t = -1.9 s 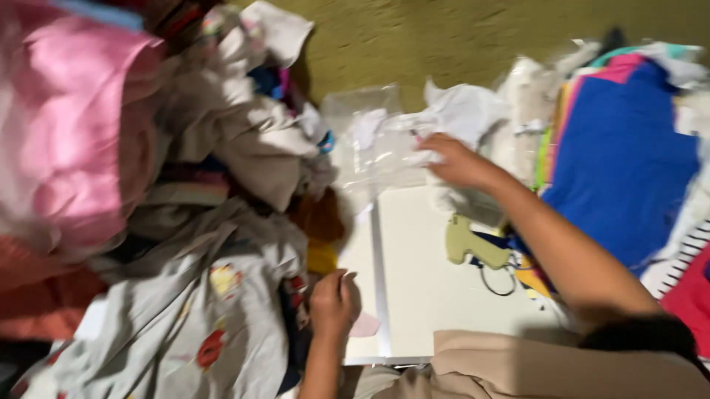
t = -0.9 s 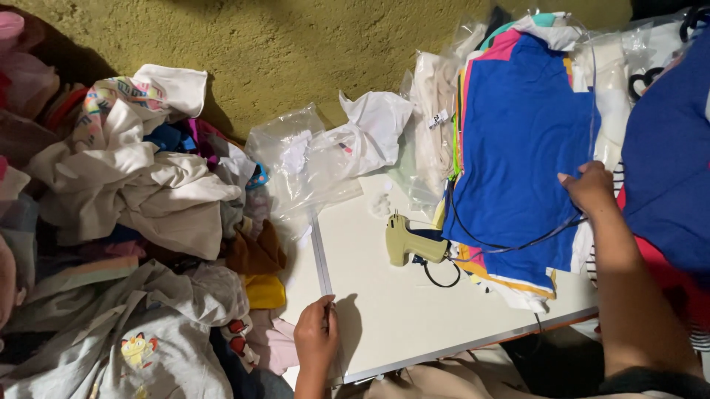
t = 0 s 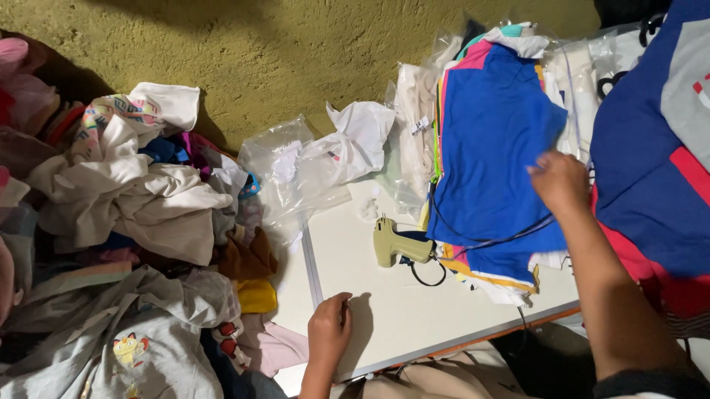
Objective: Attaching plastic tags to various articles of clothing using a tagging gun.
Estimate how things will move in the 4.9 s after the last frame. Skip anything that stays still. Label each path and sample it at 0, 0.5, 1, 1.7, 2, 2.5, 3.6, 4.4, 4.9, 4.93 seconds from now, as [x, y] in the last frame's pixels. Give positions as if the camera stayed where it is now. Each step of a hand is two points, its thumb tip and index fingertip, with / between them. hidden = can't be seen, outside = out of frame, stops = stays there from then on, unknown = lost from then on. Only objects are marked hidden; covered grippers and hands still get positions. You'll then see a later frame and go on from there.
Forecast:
blue shirt with white trim: [499, 161] [509, 160] [441, 161] [428, 303] [425, 299] [415, 319] [356, 356] [350, 349] stops
left hand: [346, 308]/[347, 296] [350, 303]/[353, 294] [368, 254]/[376, 242] [432, 311]/[428, 286] [443, 339]/[458, 323] [417, 353]/[415, 318] [387, 360]/[370, 316] [354, 362]/[347, 329] [351, 338]/[355, 316] [341, 337]/[347, 315]
right hand: [530, 172]/[539, 168] [508, 51]/[506, 40] [515, 70]/[502, 84] [455, 239]/[469, 224] [500, 243]/[494, 239] outside [385, 322]/[379, 309] [405, 319]/[413, 300] [427, 336]/[426, 329] [437, 332]/[436, 324]

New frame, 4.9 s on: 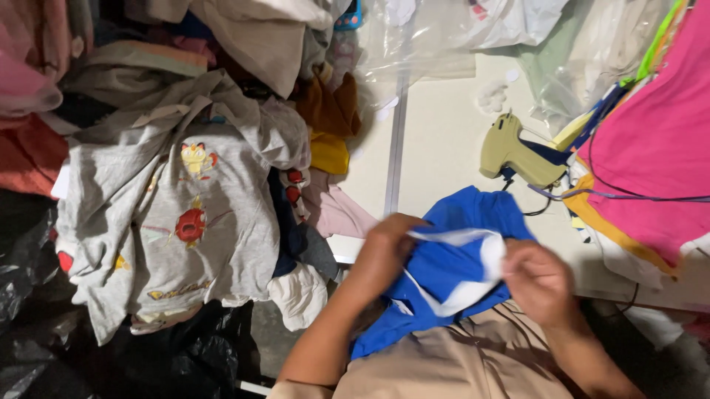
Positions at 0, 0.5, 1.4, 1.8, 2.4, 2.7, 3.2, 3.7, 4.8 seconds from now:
blue shirt with white trim: [446, 266] [439, 271] [436, 268] [431, 274] [438, 278] [432, 274] [430, 278] [430, 278] [432, 266]
olive green tagging gun: [514, 153] [514, 153] [491, 155] [497, 143] [523, 254] [515, 258] [510, 257] [508, 256] [499, 257]
left hand: [405, 240]/[420, 222] [430, 238]/[429, 241] [440, 225]/[432, 224] [432, 236]/[425, 220] [451, 226]/[438, 220] [444, 211]/[443, 212] [443, 209]/[445, 213] [444, 207]/[445, 209] [468, 251]/[460, 236]
right hand: [509, 277]/[514, 270] [465, 254]/[485, 222] [489, 182]/[495, 155] [501, 175]/[516, 134] [509, 278]/[490, 246] [504, 281]/[479, 253] [497, 279]/[477, 252] [495, 277]/[475, 252] [495, 269]/[474, 248]

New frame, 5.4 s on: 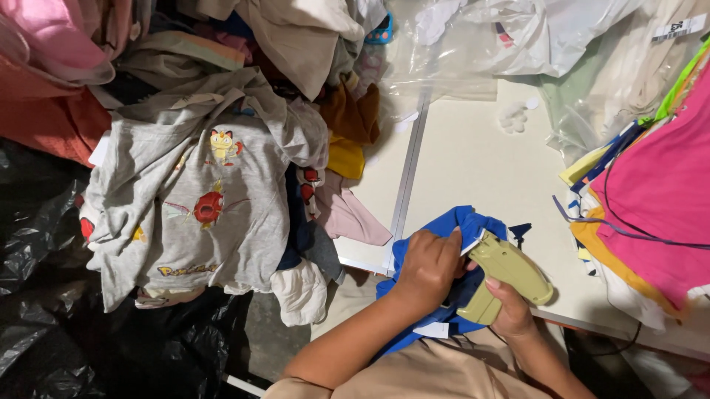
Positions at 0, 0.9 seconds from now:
left hand: [465, 252]/[462, 230] [434, 227]/[430, 218]
right hand: [495, 284]/[479, 261] [499, 277]/[495, 240]

